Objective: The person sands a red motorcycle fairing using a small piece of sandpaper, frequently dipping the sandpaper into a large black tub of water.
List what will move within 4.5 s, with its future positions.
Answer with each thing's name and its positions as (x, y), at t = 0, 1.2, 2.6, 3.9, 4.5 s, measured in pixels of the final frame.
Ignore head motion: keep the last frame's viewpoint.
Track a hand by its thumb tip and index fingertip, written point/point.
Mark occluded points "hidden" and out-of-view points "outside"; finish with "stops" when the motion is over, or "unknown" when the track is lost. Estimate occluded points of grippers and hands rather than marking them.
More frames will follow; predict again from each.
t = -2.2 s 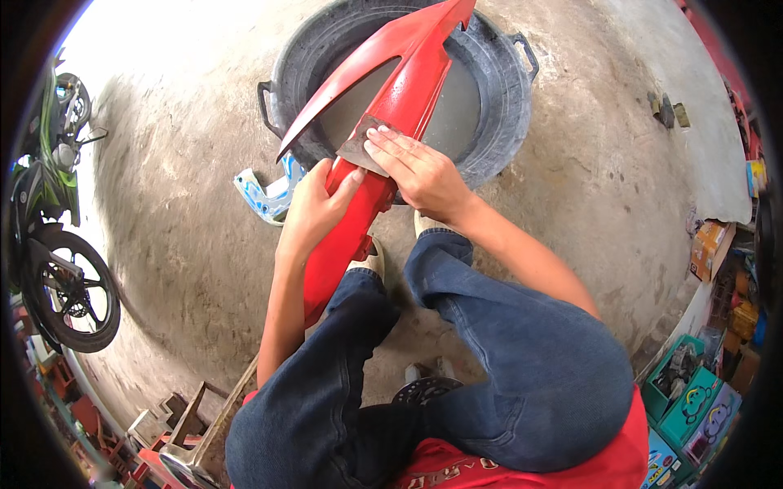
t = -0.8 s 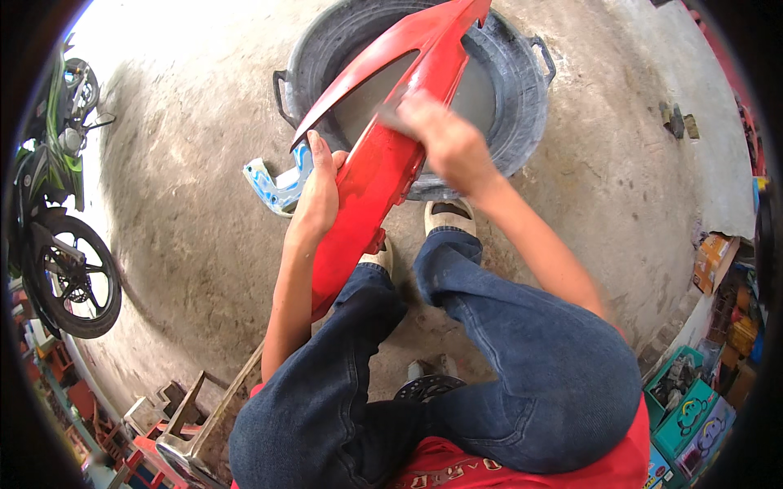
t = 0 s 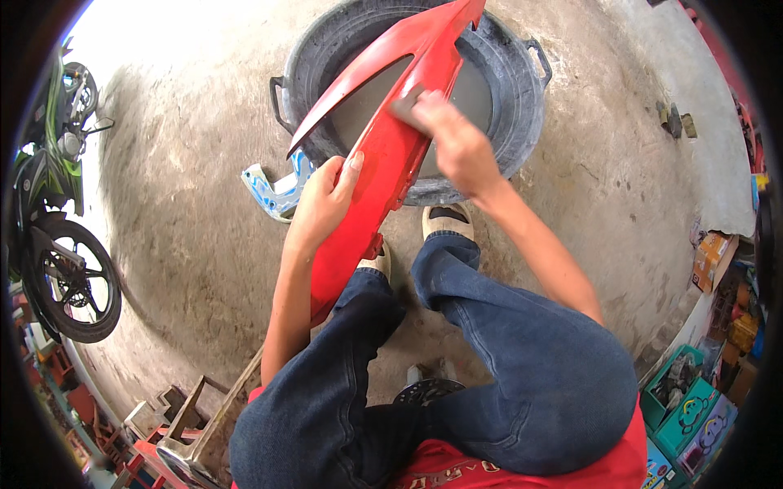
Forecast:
red motorcycle fairing: (387, 147) (383, 144) (364, 156) (367, 181) (389, 141)
small gray sandpaper piece: (407, 108) (476, 80) (377, 140) (368, 152) (432, 60)
left hand: (356, 159)/(348, 186) (345, 159)/(354, 166) (341, 161)/(343, 183) stops
right hand: (434, 134)/(418, 108) (485, 93)/(477, 84) (397, 163)/(381, 126) (394, 163)/(373, 136) (441, 88)/(430, 62)

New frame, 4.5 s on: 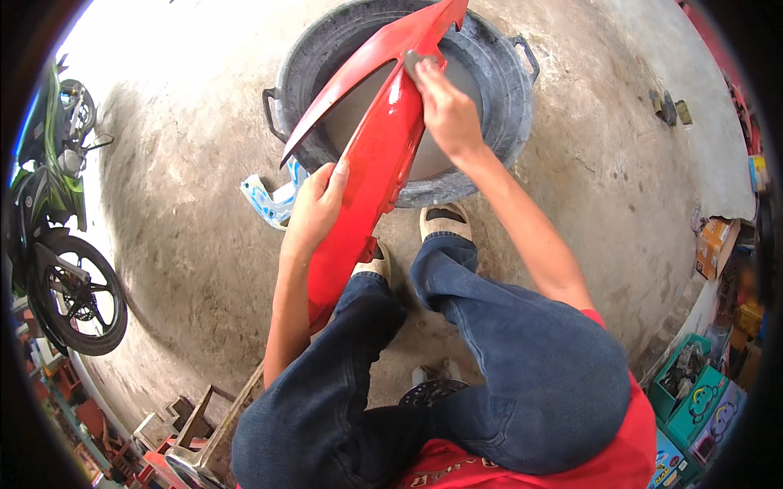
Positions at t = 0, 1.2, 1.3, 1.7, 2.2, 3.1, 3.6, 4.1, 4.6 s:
red motorcycle fairing: (379, 147) (363, 185) (362, 180) (369, 150) (349, 185) (379, 142) (361, 155) (373, 145) (379, 140)
small gray sandpaper piece: (417, 65) (361, 149) (349, 140) (372, 100) (350, 147) (398, 67) (350, 114) (370, 95) (390, 105)
left hand: (344, 161)/(339, 189) (336, 163)/(331, 189) (337, 163)/(332, 190) (338, 166)/(336, 190) (339, 201)/(331, 215) (364, 166)/(349, 165) (352, 171)/(341, 168) (355, 169)/(343, 162) (355, 165)/(342, 159)
right hand: (428, 92)/(416, 67) (383, 166)/(368, 142) (376, 159)/(362, 135) (383, 117)/(378, 97) (362, 171)/(344, 155) (421, 94)/(400, 67) (377, 132)/(352, 116) (396, 117)/(370, 101) (410, 128)/(394, 100)

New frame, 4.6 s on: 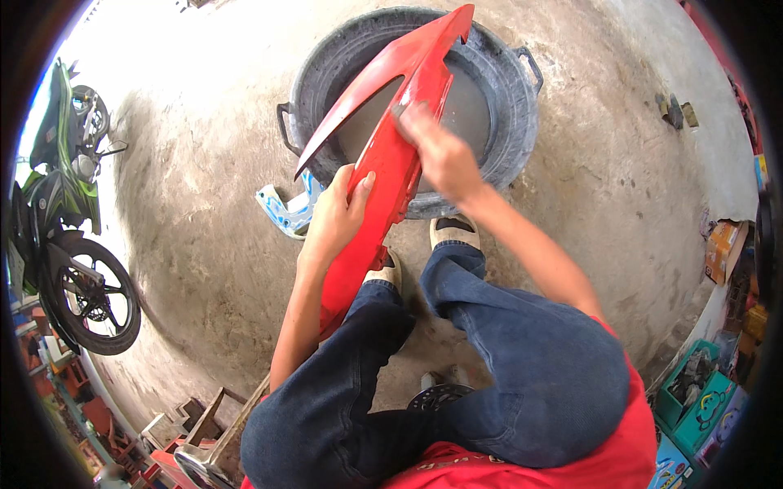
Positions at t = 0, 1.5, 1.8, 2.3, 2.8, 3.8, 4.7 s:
red motorcycle fairing: (391, 153) (391, 152) (384, 140) (384, 163) stops
small gray sandpaper piece: (403, 119) (424, 66) (378, 169) (399, 130) (392, 122) (380, 117) (373, 100)
left hand: (369, 177)/(357, 171) (372, 191)/(359, 174) (363, 193)/(346, 172) (367, 203)/(361, 180) (367, 191)/(365, 170) (370, 208)/(366, 183) (370, 207)/(368, 183)
right hand: (421, 141)/(406, 114) (439, 89)/(429, 66) (404, 183)/(384, 158) (420, 151)/(404, 125) (415, 147)/(397, 118) (398, 152)/(376, 130) (396, 131)/(379, 107)

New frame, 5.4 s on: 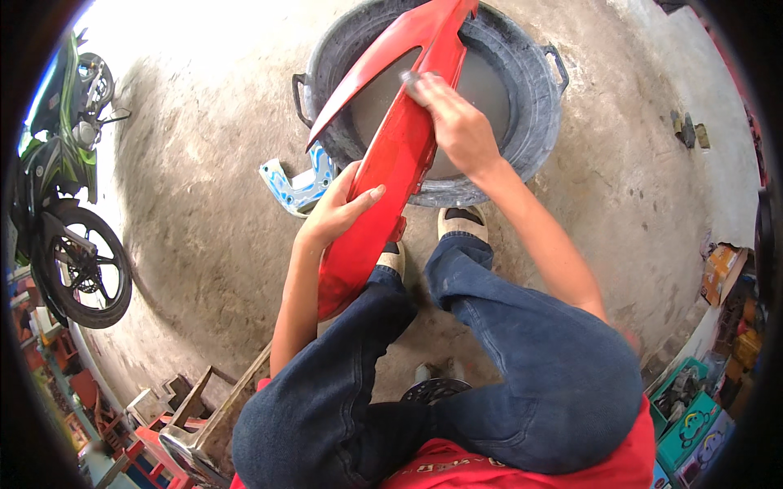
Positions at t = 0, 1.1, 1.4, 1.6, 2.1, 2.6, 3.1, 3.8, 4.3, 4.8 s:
red motorcycle fairing: (400, 144) (385, 177) (383, 182) (386, 173) (385, 161) (389, 159) (395, 151) (397, 147) (386, 186) (402, 140)
small gray sandpaper piece: (411, 82) (386, 149) (384, 143) (398, 136) (406, 130) (402, 125) (435, 94) (418, 88) (377, 145) (449, 70)
right hand: (423, 125)/(404, 101) (412, 163)/(393, 141) (411, 167)/(387, 152) (418, 167)/(405, 151) (409, 162)/(414, 134) (413, 140)/(409, 107) (452, 91)/(449, 79) (422, 123)/(415, 93) (405, 154)/(384, 127) (428, 110)/(417, 78)

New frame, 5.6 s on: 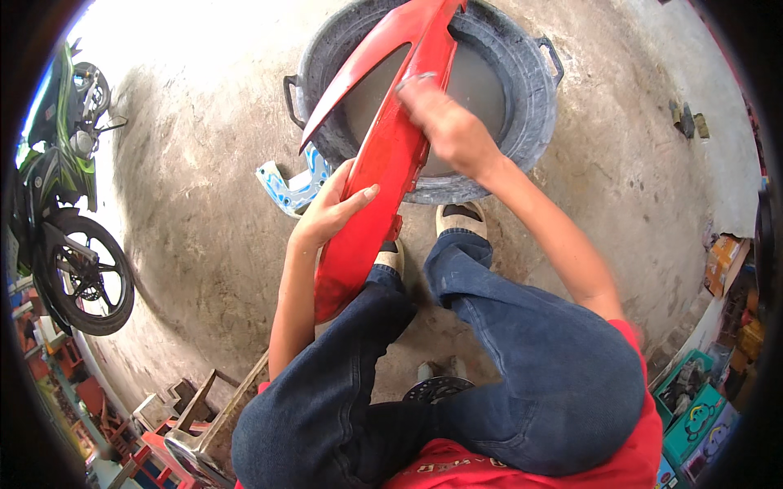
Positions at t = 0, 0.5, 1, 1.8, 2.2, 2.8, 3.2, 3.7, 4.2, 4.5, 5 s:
red motorcycle fairing: (391, 144) (392, 135) (374, 183) (395, 144) (400, 115) (391, 143) (376, 157) (395, 133) (382, 164) (392, 139) (392, 151)
small gray sandpaper piece: (414, 87) (372, 179) (378, 133) (419, 85) (368, 133) (406, 75) (383, 115) (365, 166) (380, 126) (357, 179) (395, 100)
left hand: (377, 189)/(375, 161) (371, 201)/(370, 176) (370, 204)/(368, 172) (381, 181)/(378, 165) (377, 183)/(375, 166) (377, 184)/(376, 164) (375, 185)/(374, 168) (377, 182)/(375, 164) (378, 199)/(374, 173) (375, 200)/(371, 172) (378, 197)/(378, 176)
right hand: (414, 142)/(388, 116) (400, 185)/(370, 167) (400, 162)/(378, 135) (419, 130)/(405, 97) (400, 147)/(376, 121) (416, 112)/(398, 83) (405, 137)/(382, 111) (390, 174)/(365, 155) (399, 155)/(371, 134) (388, 182)/(358, 164) (409, 136)/(385, 110)

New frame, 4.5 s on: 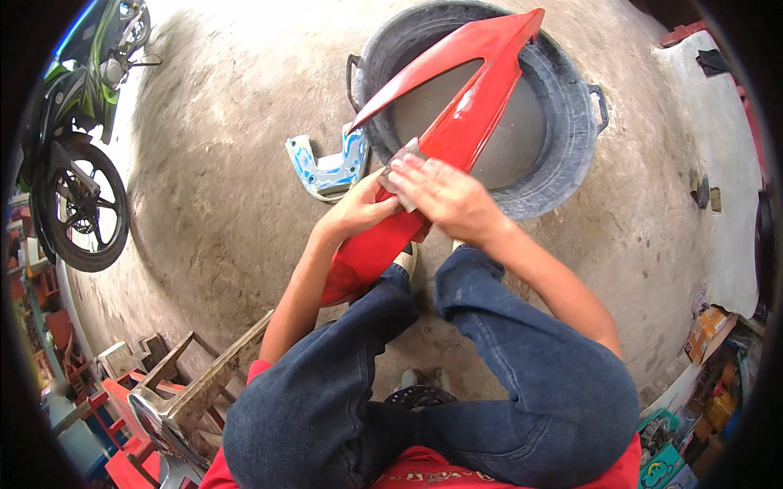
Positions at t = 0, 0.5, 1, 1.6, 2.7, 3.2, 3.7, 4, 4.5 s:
red motorcycle fairing: (443, 142) (440, 154) (435, 154) (449, 134) (425, 160) (458, 122) (423, 170) (447, 141) (432, 154)
small gray sandpaper piece: (401, 171) (458, 105) (459, 114) (414, 161) (450, 124) (425, 138) (433, 142) (416, 166) (459, 145)
right hand: (430, 183)/(407, 157) (461, 143)/(445, 112) (460, 154)/(443, 121) (435, 184)/(417, 155) (457, 151)/(451, 117) (450, 154)/(434, 123) (462, 154)/(443, 126) (436, 188)/(420, 158) (458, 188)/(448, 153)

